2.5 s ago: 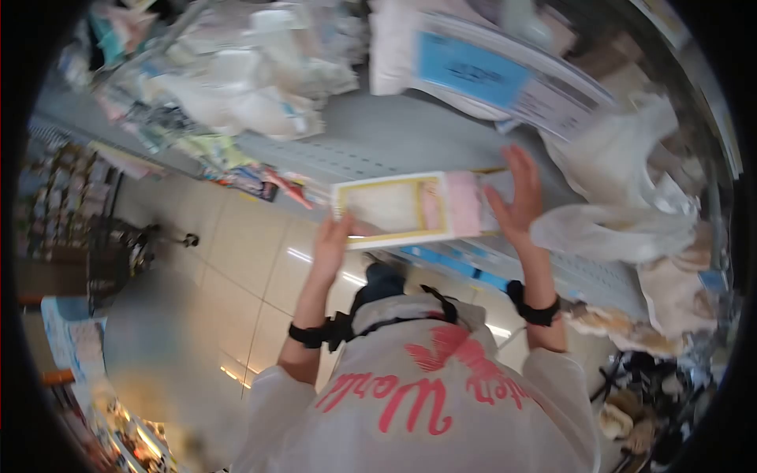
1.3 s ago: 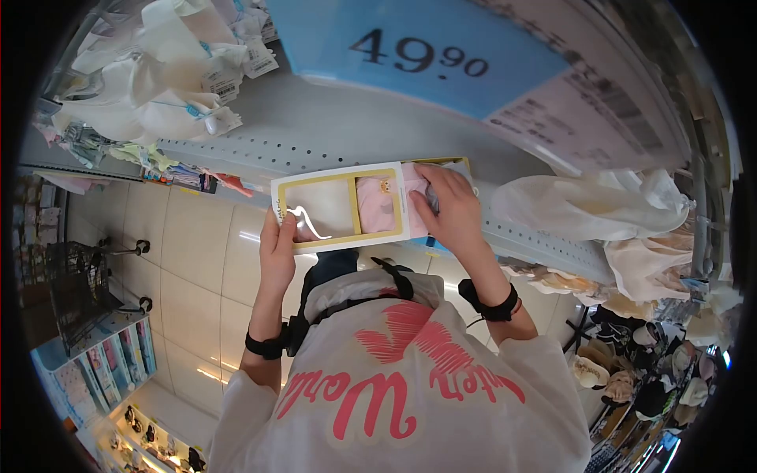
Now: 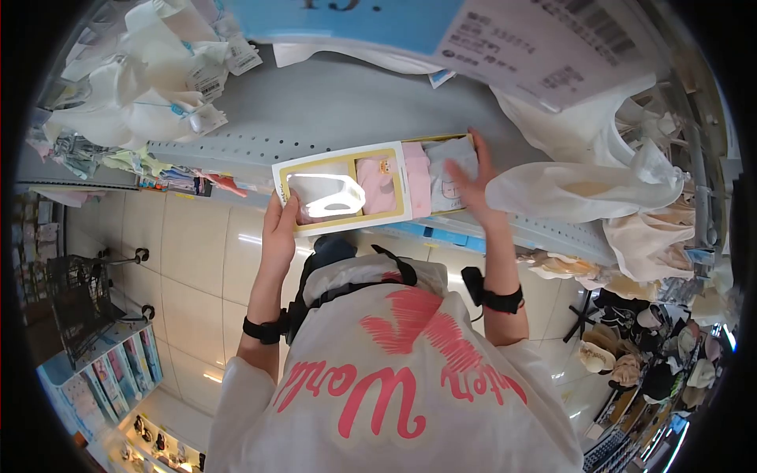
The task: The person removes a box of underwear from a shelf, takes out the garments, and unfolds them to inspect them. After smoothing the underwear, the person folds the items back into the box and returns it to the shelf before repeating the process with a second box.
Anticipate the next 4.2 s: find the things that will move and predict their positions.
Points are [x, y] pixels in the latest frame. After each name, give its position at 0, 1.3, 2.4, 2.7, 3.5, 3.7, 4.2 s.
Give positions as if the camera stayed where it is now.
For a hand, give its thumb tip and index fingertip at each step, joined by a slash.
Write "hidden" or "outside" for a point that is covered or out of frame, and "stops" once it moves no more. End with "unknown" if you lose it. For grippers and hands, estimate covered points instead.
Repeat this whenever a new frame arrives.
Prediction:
white window box for pink and grey underwear: [343, 189] [357, 193] [367, 191] [366, 188] [358, 183] [357, 183] [350, 180]
yellow tray with pink and grey underwear: [419, 177] [403, 190] [378, 191] [374, 186] [368, 182] [365, 181] [360, 179]
left hand: [289, 196]/[298, 184] [299, 197]/[303, 178] [317, 196]/[307, 168] [319, 195]/[308, 166] [309, 198]/[296, 167] [309, 198]/[295, 167] [301, 192]/[290, 164]
right hand: [455, 157]/[478, 127] [458, 191]/[463, 163] [440, 192]/[443, 174] [438, 187]/[435, 169] [429, 195]/[424, 162] [430, 196]/[428, 174] [422, 201]/[416, 177]

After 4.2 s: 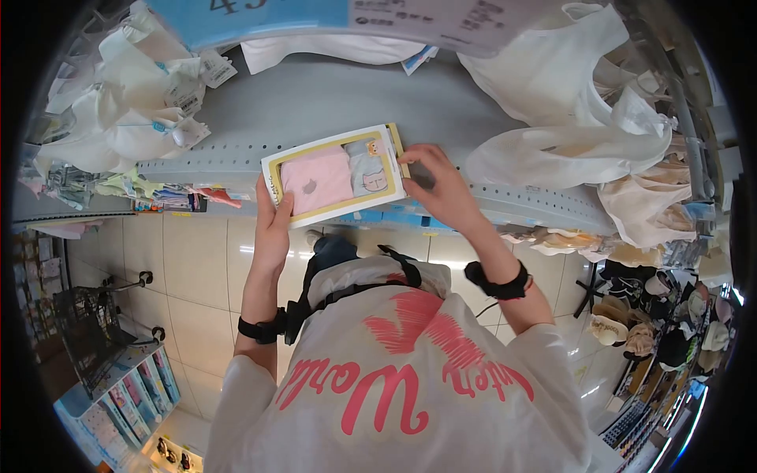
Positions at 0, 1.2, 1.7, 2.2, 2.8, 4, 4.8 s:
white window box for pink and grey underwear: [334, 175] [338, 177] [342, 192] [295, 380] hidden hidden hidden
left hand: [287, 193]/[274, 167] [298, 196]/[261, 158] [241, 196]/[250, 160] [192, 294]/[188, 239] unknown
right hand: [407, 187]/[398, 164] [384, 171]/[406, 129] [404, 195]/[429, 148] [498, 417]/[578, 444] unknown

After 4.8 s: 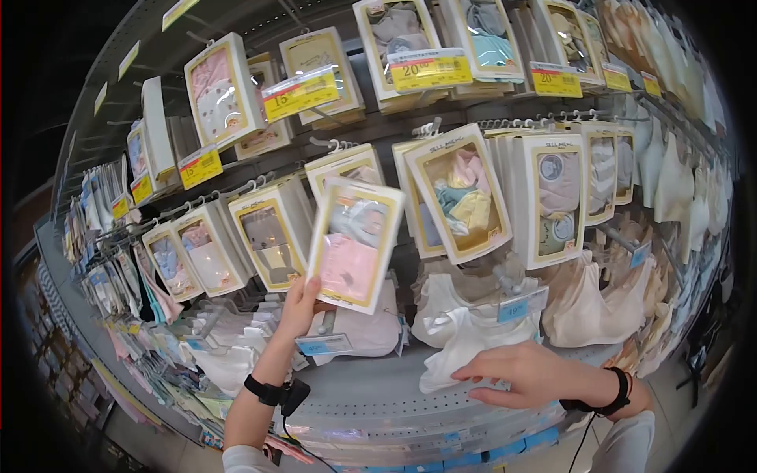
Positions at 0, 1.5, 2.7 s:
white window box for pink and grey underwear: [354, 245] [340, 217] [349, 218]
white window box for yellow and teal underwear: [461, 194] [446, 201] [415, 402]
joined pair of yellow and white-teal underwear: [462, 195] [446, 201] [410, 401]
left hand: [312, 275]/[327, 276] [325, 275]/[334, 271] [385, 423]/[395, 414]
right hand: [477, 394]/[461, 373] [465, 197]/[483, 172] [532, 335]/[529, 305]

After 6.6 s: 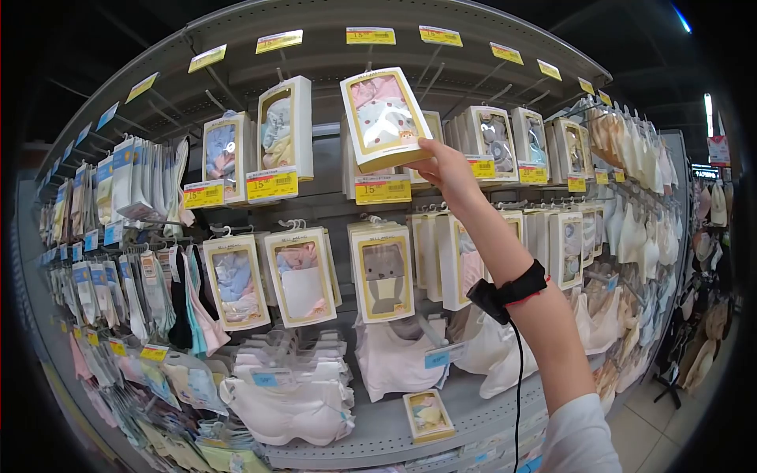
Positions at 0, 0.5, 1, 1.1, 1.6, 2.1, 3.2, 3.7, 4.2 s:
white window box for yellow and teal underwear: [427, 415] [427, 415] [427, 415] [427, 415] [427, 415] [443, 435] [449, 448] [448, 462] [459, 466]
yellow cardboard tray with hook: hidden hidden hidden hidden hidden hidden [453, 445] [453, 456] [463, 457]
joined pair of yellow and white-teal underwear: [427, 415] [427, 415] [427, 415] [427, 415] [427, 415] [443, 434] [452, 444] [452, 457] [460, 457]

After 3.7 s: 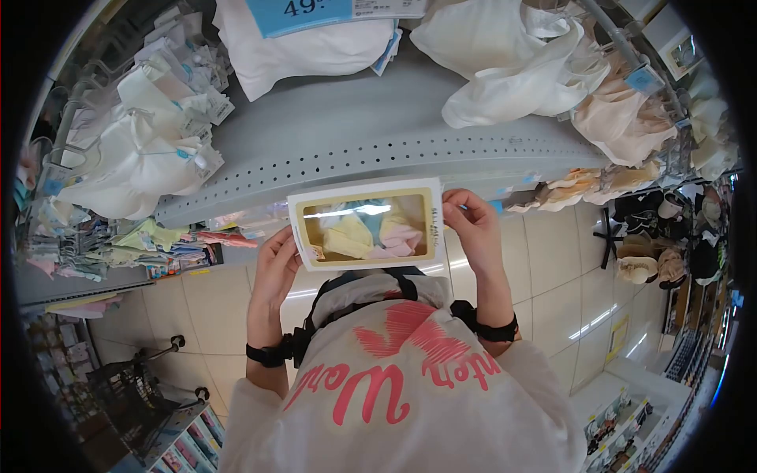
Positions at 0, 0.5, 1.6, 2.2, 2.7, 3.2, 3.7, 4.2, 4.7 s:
white window box for yellow and teal underwear: [367, 225] [381, 238] [263, 137] stops
yellow cardboard tray with hook: [371, 227] [385, 237] [386, 211] [377, 138] stops
joined pair of yellow and white-teal underwear: [368, 233] [381, 240] [378, 214] [265, 239] [284, 301] [265, 325] [328, 340] [334, 340] [355, 260]
left hand: [295, 239]/[305, 223] [307, 249]/[316, 249] [343, 235]/[347, 201] [263, 266]/[242, 235] [271, 303]/[270, 283] [219, 333]/[196, 281] [312, 315]/[331, 284] [324, 308]/[327, 265] [228, 228]/[223, 221]
right hand: [443, 208]/[443, 208] [462, 213]/[459, 216] [448, 180]/[445, 186] [458, 150]/[461, 136] [320, 280]/[310, 254] [273, 299]/[251, 274] [321, 345]/[305, 312] [467, 343]/[455, 308] [613, 222]/[606, 219]

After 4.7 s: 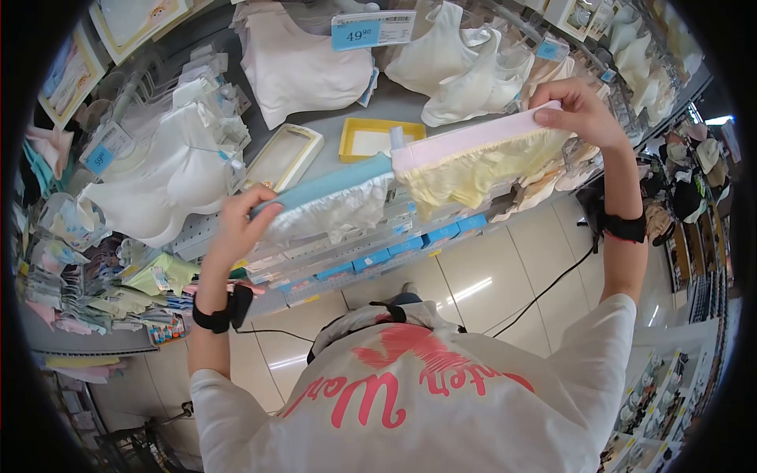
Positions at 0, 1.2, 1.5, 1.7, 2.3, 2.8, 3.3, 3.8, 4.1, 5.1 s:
joined pair of yellow and white-teal underwear: [396, 180] [374, 183] [390, 181] [384, 174] [340, 220] [378, 189] [404, 166] [365, 157] [358, 156] [360, 152]
left hand: [275, 207]/[270, 202] [255, 180]/[243, 178] [254, 174]/[231, 174] [253, 184]/[228, 182] [271, 218]/[273, 215] [311, 177]/[308, 182] [334, 150]/[328, 153] [279, 147]/[271, 136] [331, 170]/[328, 150] [272, 163]/[265, 161]
right hand: [540, 115]/[539, 119] [505, 146]/[498, 144] [516, 112]/[499, 116] [508, 128]/[499, 134] [401, 167]/[398, 169] [430, 147]/[431, 143] [453, 123]/[452, 115] [419, 107]/[417, 99] [384, 139]/[376, 117] [340, 177]/[332, 149]

